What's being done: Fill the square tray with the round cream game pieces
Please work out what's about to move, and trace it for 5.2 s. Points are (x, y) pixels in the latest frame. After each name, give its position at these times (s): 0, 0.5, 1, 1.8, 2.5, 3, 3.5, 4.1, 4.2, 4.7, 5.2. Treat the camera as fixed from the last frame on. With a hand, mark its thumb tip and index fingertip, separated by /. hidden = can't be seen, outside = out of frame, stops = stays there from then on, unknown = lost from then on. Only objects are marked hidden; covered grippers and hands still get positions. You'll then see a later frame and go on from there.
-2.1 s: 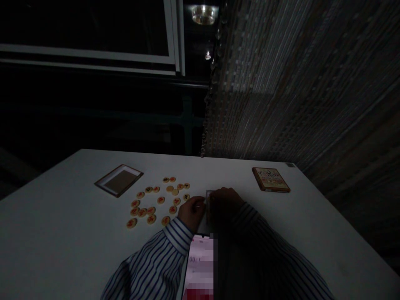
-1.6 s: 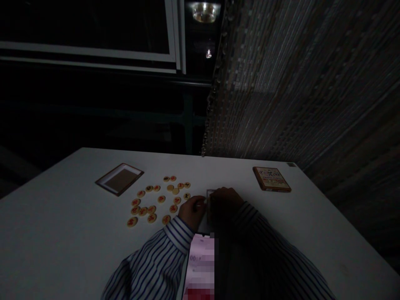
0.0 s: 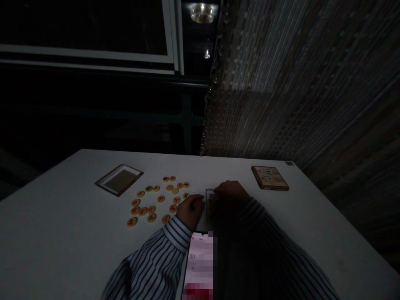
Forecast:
round cream game piece with black character: (166, 179) (166, 179) (166, 179) (166, 179) (166, 179) (166, 179) (165, 179) (165, 178) (165, 178) (166, 171) (176, 175)
left hand: (201, 203)/(204, 197) (201, 203)/(202, 198) (201, 203)/(203, 198) (198, 201)/(199, 195) (162, 192)/(162, 184) (162, 184)/(161, 177) (165, 182)/(164, 180) (165, 180)/(165, 179) (165, 179)/(166, 178) (165, 173)/(166, 171) (176, 178)/(177, 173)
right hand: (217, 195)/(216, 193) (216, 205)/(213, 202) (214, 206)/(213, 203) (217, 196)/(216, 193) (199, 188)/(194, 184) (180, 175)/(176, 173) (172, 176)/(171, 178) (169, 177)/(167, 179) (169, 177)/(166, 179) (173, 171)/(165, 169) (186, 174)/(177, 171)

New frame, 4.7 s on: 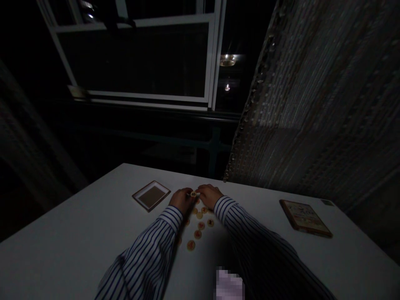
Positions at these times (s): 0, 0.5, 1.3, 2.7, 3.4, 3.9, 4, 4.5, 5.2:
round cream game piece with black character: (194, 194) (205, 200) (229, 220) (235, 226) stops
left hand: (193, 196)/(194, 194) (205, 203)/(206, 198) (230, 223)/(230, 217) (232, 226)/(233, 225) (233, 228)/(232, 226) (232, 227)/(231, 225) stops
right hand: (201, 195)/(193, 191) (215, 200)/(206, 196) (236, 220)/(228, 216) (239, 227)/(234, 224) stops

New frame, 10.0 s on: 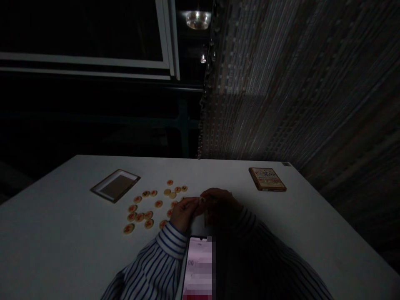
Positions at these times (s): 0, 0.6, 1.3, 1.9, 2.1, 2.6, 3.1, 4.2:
round cream game piece with black character: (202, 200) (201, 199) (200, 199) (202, 196) (203, 192) (209, 189) (209, 195) (207, 198)
right hand: (203, 203)/(202, 199) (203, 200)/(202, 198) (201, 206)/(199, 198) (202, 202)/(200, 192) (205, 198)/(203, 189) (211, 193)/(209, 187) (210, 195)/(210, 193) (209, 198)/(213, 200)

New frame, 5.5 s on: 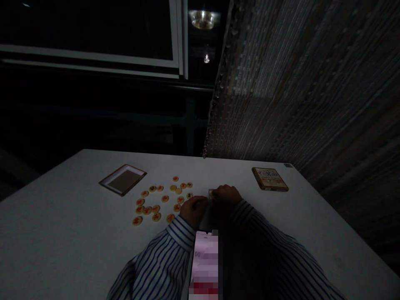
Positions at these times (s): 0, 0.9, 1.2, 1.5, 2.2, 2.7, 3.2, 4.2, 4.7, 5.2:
round cream game piece with black character: (189, 185) (189, 185) (189, 185) (189, 185) (189, 185) (189, 185) (189, 185) (190, 185) (191, 181) (197, 181)
left hand: (206, 203)/(207, 200) (206, 203)/(208, 201) (206, 203)/(207, 201) (205, 202)/(207, 201) (204, 201)/(206, 199) (199, 201)/(199, 200) (186, 189)/(186, 185) (190, 187)/(190, 183) (192, 183)/(191, 180) (198, 184)/(197, 180)
right hand: (214, 197)/(216, 197) (214, 198)/(216, 197) (217, 195)/(216, 193) (224, 190)/(223, 189) (226, 190)/(225, 189) (226, 189)/(223, 189) (215, 185)/(212, 186) (199, 184)/(195, 183) (201, 182)/(197, 179) (209, 181)/(204, 177)

